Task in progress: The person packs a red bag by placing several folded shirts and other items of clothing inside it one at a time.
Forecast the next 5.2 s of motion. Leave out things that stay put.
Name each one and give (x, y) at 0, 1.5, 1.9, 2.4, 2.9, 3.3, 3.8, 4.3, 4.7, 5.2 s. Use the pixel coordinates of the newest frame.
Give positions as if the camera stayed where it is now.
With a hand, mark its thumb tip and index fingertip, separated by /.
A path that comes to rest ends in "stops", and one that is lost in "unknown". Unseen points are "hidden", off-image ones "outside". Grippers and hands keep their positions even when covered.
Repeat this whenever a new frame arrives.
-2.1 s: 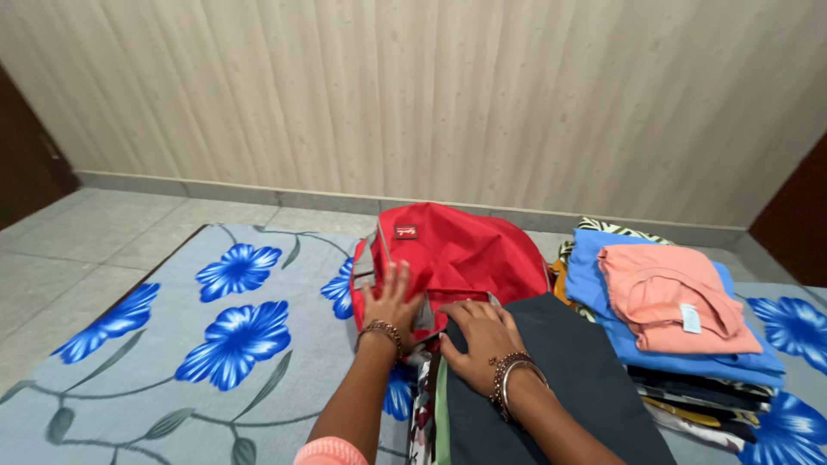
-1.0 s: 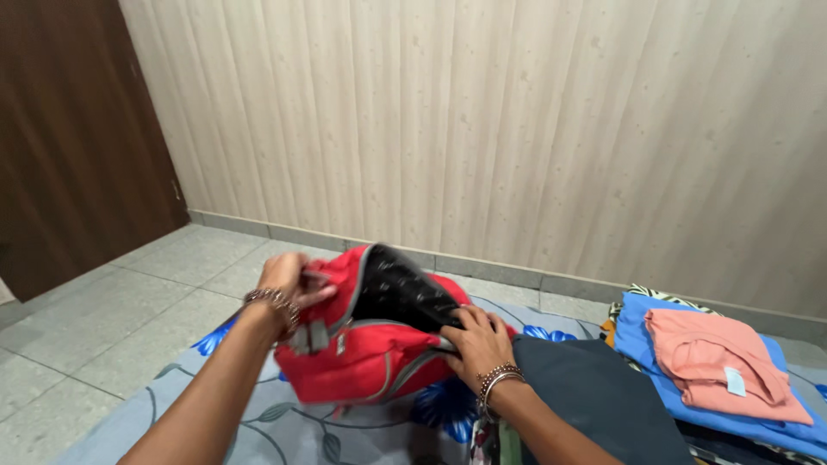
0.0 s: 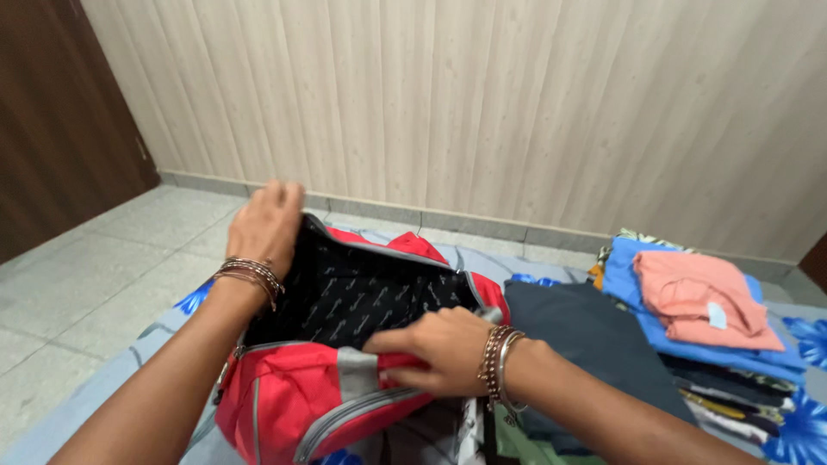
red duffel bag: (355, 342) (308, 341) (318, 358) (340, 344) (347, 355) (357, 361) (380, 379) (358, 386) stops
dark grey folded garment: (588, 349) (588, 349) (588, 349) (588, 349) (588, 349) (588, 349) (588, 349) (602, 360) (590, 348) (571, 265)
left hand: (287, 221)/(298, 198) (283, 218)/(300, 197) (320, 343)/(338, 339) (339, 285)/(346, 276) (355, 338)/(363, 323) (349, 403)/(364, 379) (431, 355)/(426, 357) (695, 459)/(651, 362) (671, 425)/(637, 357) (490, 188)/(494, 200)
right hand: (394, 379)/(375, 353) (405, 423)/(399, 394) (353, 387)/(370, 392) (335, 456)/(338, 413) (364, 356)/(373, 355) (365, 349)/(383, 357) (478, 261)/(473, 270) (626, 361)/(652, 348) (648, 323)/(631, 339) (619, 231)/(573, 253)

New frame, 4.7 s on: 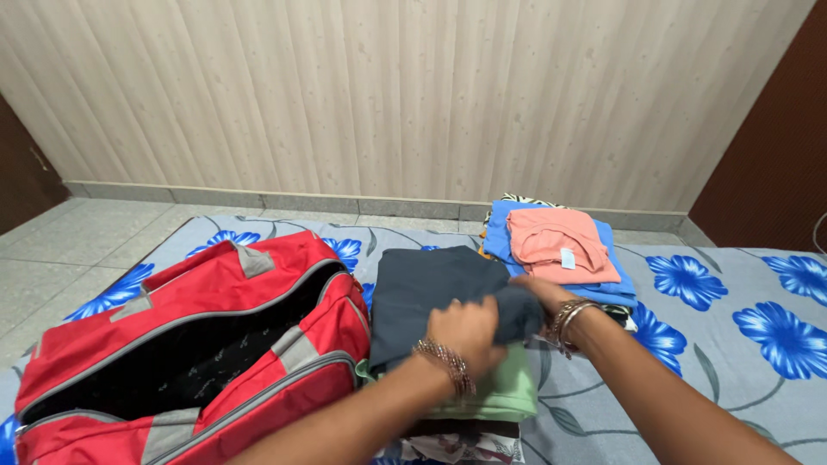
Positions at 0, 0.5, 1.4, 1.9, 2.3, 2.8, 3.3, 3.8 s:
red duffel bag: (200, 355) (200, 355) (200, 355) (194, 349) (213, 347) (218, 342) (237, 339) (242, 345)
dark grey folded garment: (446, 304) (359, 227) (264, 355) (251, 362) (259, 346) (245, 349) (252, 342) (225, 355)
left hand: (503, 358)/(482, 305) (295, 165)/(310, 177) (245, 344)/(234, 358) (250, 343)/(237, 330) (316, 363)/(338, 336) (349, 347)/(340, 326) (320, 349)/(324, 318) (337, 323)/(331, 309)
right hand: (511, 276)/(505, 292) (434, 194)/(415, 219) (270, 298)/(311, 300) (313, 329)/(309, 309) (323, 330)/(343, 316) (314, 307)/(313, 297) (311, 294)/(288, 250) (324, 305)/(319, 291)

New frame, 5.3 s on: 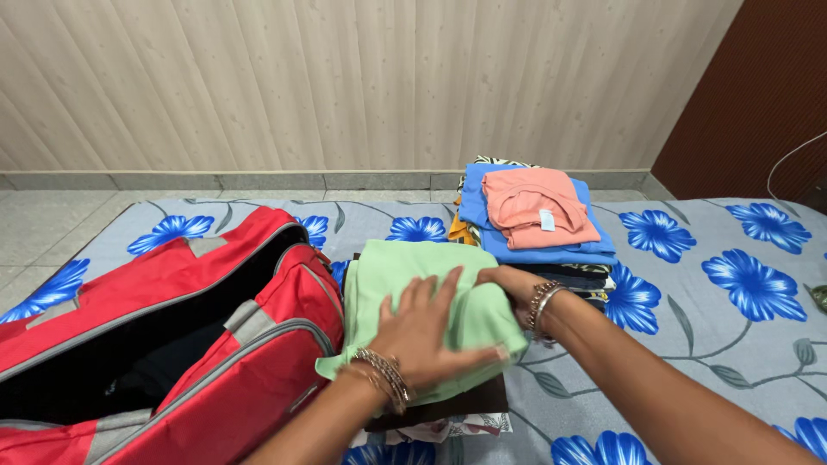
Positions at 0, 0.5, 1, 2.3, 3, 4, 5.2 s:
red duffel bag: (174, 342) (174, 342) (174, 342) (162, 360) (153, 364) (134, 371) (134, 371)
light green folded garment: (426, 316) (378, 259) (249, 339) (232, 299) (234, 297) (127, 362) (127, 362)
dark brown folded garment: (452, 403) (452, 403) (452, 403) (452, 403) (452, 403) (415, 319) (301, 234)
left hand: (490, 354)/(452, 264) (352, 199)/(357, 169) (157, 298)/(133, 249) (236, 314)/(225, 324) (207, 311)/(202, 318) (496, 397)/(448, 301) (194, 184)/(212, 168)
right hand: (476, 280)/(471, 290) (425, 218)/(428, 207) (289, 266)/(287, 285) (264, 323)/(271, 278) (266, 290)/(248, 274) (463, 320)/(484, 281) (387, 221)/(358, 227)

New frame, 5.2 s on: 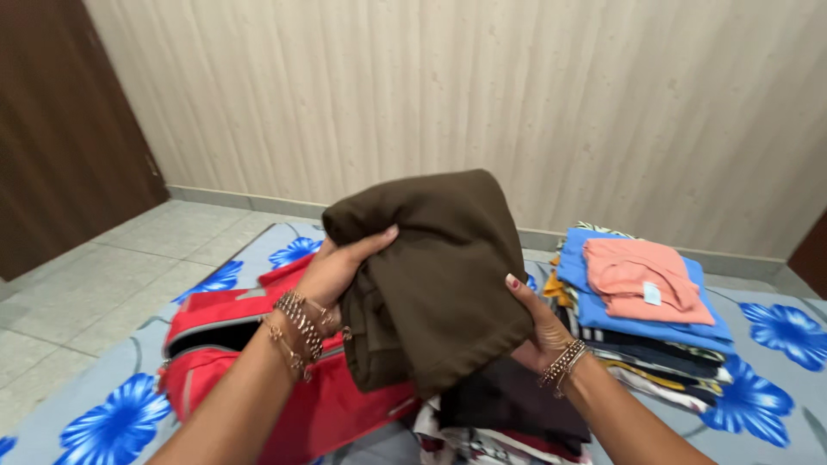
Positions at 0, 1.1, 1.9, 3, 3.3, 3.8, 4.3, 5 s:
red duffel bag: (278, 362) (278, 362) (297, 356) (312, 361) (301, 362) (298, 358) (301, 358) (303, 349)
dark brown folded garment: (433, 278) (329, 320) (345, 317) (365, 307) (361, 326) (367, 327) (363, 322) hidden
black and maroon folded clothes: (510, 400) (510, 400) (510, 400) (510, 400) (510, 400) (510, 400) (510, 400) (519, 386)
left hand: (392, 232)/(397, 220) (310, 290)/(314, 268) (326, 328)/(345, 290) (348, 313)/(338, 313) (348, 350)/(353, 347) (363, 350)/(332, 317) (341, 338)/(322, 326) (497, 316)/(496, 296)
right hand: (512, 280)/(480, 280) (373, 265)/(378, 269) (362, 310)/(362, 280) (416, 316)/(385, 311) (405, 338)/(387, 343) (408, 347)/(408, 346) (417, 341)/(389, 312) (525, 352)/(509, 319)

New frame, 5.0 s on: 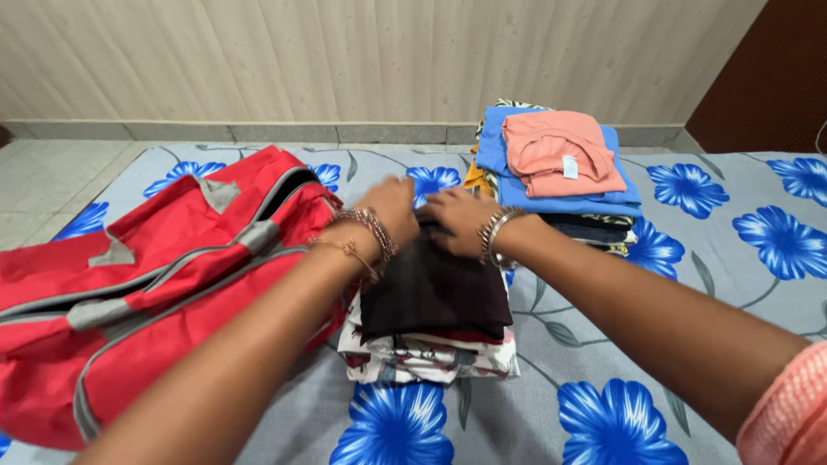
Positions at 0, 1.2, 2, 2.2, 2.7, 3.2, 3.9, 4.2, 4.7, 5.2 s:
red duffel bag: (162, 297) (162, 297) (162, 297) (162, 297) (162, 297) (162, 297) (162, 297) (162, 297) (162, 297) (143, 281)
black and maroon folded clothes: (433, 278) (427, 276) (431, 266) (425, 266) (419, 258) (387, 215) (264, 288) (278, 274) (240, 228) (270, 202)
left hand: (406, 210)/(404, 189) (432, 270)/(426, 269) (451, 308)/(471, 254) (440, 306)/(457, 254) (447, 308)/(426, 240) (373, 182)/(377, 164) (231, 269)/(252, 267) (239, 227)/(263, 221) (213, 223)/(203, 211) (291, 213)/(289, 233)
right hand: (440, 243)/(422, 212) (473, 221)/(471, 217) (474, 271)/(476, 257) (476, 281)/(494, 248) (443, 251)/(456, 233) (432, 204)/(429, 175) (261, 232)/(299, 207) (275, 213)/(311, 197) (258, 200)/(319, 196) (307, 217)/(283, 212)

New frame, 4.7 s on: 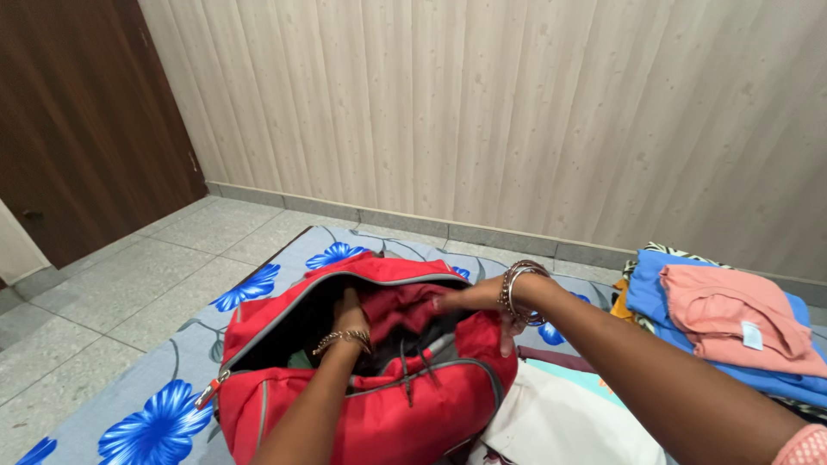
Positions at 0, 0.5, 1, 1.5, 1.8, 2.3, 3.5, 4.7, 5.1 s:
red duffel bag: (368, 355) (361, 370) (348, 372) (349, 371) (348, 380) (360, 392) stops
black and maroon folded clothes: (401, 323) (434, 306) (436, 316) (386, 334) (388, 350) (388, 357) (378, 333) stops
white folded shirt with turquoise print: (569, 413) (569, 413) (569, 413) (569, 413) (569, 413) (569, 413) (599, 459) (623, 417) (601, 368)
left hand: (364, 306)/(357, 293) (446, 318)/(434, 333) (415, 312)/(416, 306) (413, 301)/(419, 258) (392, 327)/(400, 283) (380, 387)/(402, 327) (548, 383)/(558, 367) (621, 447)/(616, 397) (470, 340)/(481, 330)
right hand: (438, 310)/(475, 309) (477, 335)/(458, 325) (458, 331)/(461, 328) (397, 385)/(380, 316) (400, 405)/(392, 334) (402, 395)/(409, 318) (569, 415)/(556, 387) (664, 393)/(596, 378) (633, 333)/(584, 316)

